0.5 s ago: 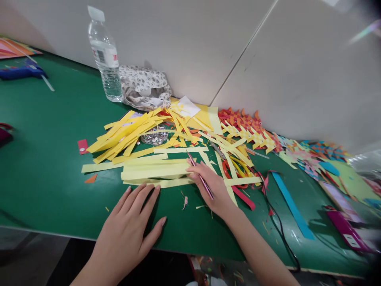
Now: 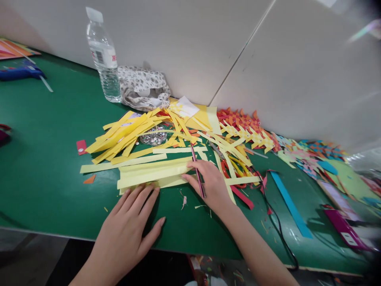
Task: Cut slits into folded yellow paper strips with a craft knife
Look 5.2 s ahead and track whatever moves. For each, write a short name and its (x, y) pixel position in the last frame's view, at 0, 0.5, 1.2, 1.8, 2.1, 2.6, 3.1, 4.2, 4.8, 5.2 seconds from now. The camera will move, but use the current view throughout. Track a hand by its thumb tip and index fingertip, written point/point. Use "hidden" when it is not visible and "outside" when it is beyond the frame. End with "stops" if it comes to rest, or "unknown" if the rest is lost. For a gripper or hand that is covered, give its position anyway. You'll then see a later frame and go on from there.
purple craft knife: (197, 171) (196, 175) (196, 169) (201, 171) (164, 171) (183, 165) (180, 171) (180, 178) (189, 169) (205, 173)
accordion-folded pale yellow paper: (156, 173) (155, 180) (161, 166) (177, 170) (180, 168) (180, 162) stops
pale yellow paper strip: (158, 186) (150, 191) (161, 186) (178, 186) (162, 187) (178, 186) (179, 185) (179, 185) (177, 188) (176, 185)
left hand: (163, 218)/(161, 189) (170, 219)/(170, 192) (184, 219)/(181, 193) (164, 219)/(164, 189) (164, 219)/(165, 193) (165, 218)/(166, 192) (164, 217)/(166, 193) (166, 217)/(166, 192) (163, 215)/(165, 194) (162, 214)/(163, 189)
right hand: (185, 173)/(186, 168) (180, 177)/(187, 175) (182, 172)/(190, 169) (183, 180)/(190, 166) (152, 177)/(155, 172) (171, 162)/(170, 166) (175, 160)/(170, 168) (166, 173)/(171, 180) (178, 160)/(184, 171) (195, 165)/(199, 176)

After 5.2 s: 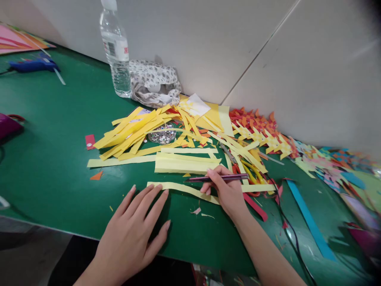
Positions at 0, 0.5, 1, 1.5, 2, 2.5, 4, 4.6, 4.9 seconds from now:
purple craft knife: (217, 178) (219, 183) (216, 183) (218, 185) (231, 185) (229, 186) (231, 195) (227, 193) (227, 193)
pale yellow paper strip: (184, 188) (185, 190) (184, 190) (182, 192) (181, 189) (178, 189) (175, 192) stops
left hand: (168, 219)/(170, 192) (194, 228)/(192, 199) (194, 228)/(191, 199) (193, 227)/(190, 201) (191, 224)/(187, 193) (194, 231)/(195, 196) (201, 229)/(195, 197) unknown
right hand: (206, 169)/(209, 180) (208, 173)/(212, 185) (206, 174)/(210, 185) (205, 179)/(209, 187) (222, 174)/(224, 186) (217, 176)/(221, 188) (215, 187)/(219, 193) stops

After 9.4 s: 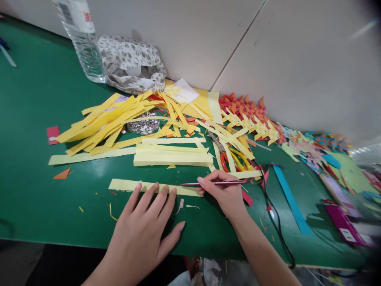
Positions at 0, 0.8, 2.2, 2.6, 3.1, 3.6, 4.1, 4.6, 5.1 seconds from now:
purple craft knife: (213, 184) (212, 184) (211, 186) (213, 185) (215, 185) (216, 189) (215, 189) (232, 177) (234, 179)
left hand: (182, 217)/(177, 191) (182, 217)/(177, 193) (181, 216)/(176, 194) (180, 217)/(174, 195) (180, 217)/(181, 195) (180, 216)/(180, 195) (180, 216)/(179, 196) (163, 206)/(166, 194) (150, 191)/(147, 193)
right hand: (197, 179)/(203, 185) (198, 179)/(203, 186) (195, 181)/(201, 187) (198, 181)/(202, 186) (200, 179)/(206, 187) (199, 183)/(206, 190) (201, 184)/(208, 192) (216, 167)/(217, 173) (222, 167)/(222, 174)

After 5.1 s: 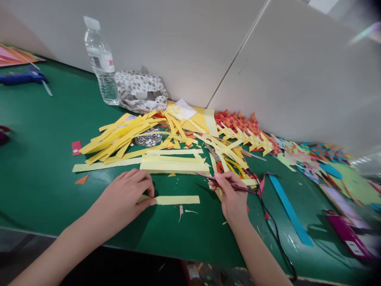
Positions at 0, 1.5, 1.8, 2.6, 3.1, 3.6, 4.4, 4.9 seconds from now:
purple craft knife: (226, 184) (228, 180) (228, 178) (230, 184) (238, 180) (220, 183) (239, 176) (234, 176)
accordion-folded pale yellow paper: (174, 164) (180, 167) (168, 123) (167, 168) (165, 174) (167, 178) (167, 172) (179, 174)
pale yellow paper strip: (160, 200) (161, 129) stops
left hand: (152, 197)/(150, 198) (165, 162)/(163, 165) (166, 144)/(161, 142) (153, 161)/(146, 153) (149, 180)/(141, 171) (152, 182)/(143, 169) (152, 176)/(144, 166) (149, 182)/(144, 162)
right hand: (215, 174)/(216, 181) (220, 169)/(220, 178) (231, 167)/(211, 166) (207, 186)/(214, 174) (213, 176)/(225, 176) (197, 181)/(209, 186) (219, 169)/(231, 173) (212, 175)/(225, 172)

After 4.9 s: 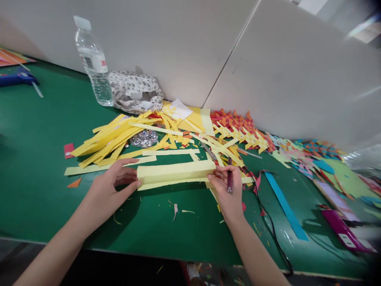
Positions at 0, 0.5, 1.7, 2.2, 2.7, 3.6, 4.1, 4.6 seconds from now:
purple craft knife: (230, 174) (226, 185) (181, 182) (175, 181) (180, 180) (173, 182) (173, 182) (179, 181)
left hand: (144, 182)/(139, 163) (142, 183)/(146, 166) (143, 183)/(144, 169) (140, 183)/(147, 170) (141, 184)/(147, 170) (139, 185)/(147, 173) stops
right hand: (208, 173)/(221, 171) (238, 181)/(216, 168) (169, 182)/(171, 184) (162, 179)/(169, 185) (166, 177)/(175, 184) (160, 180)/(167, 185) (160, 180)/(169, 185) (165, 178)/(173, 184)

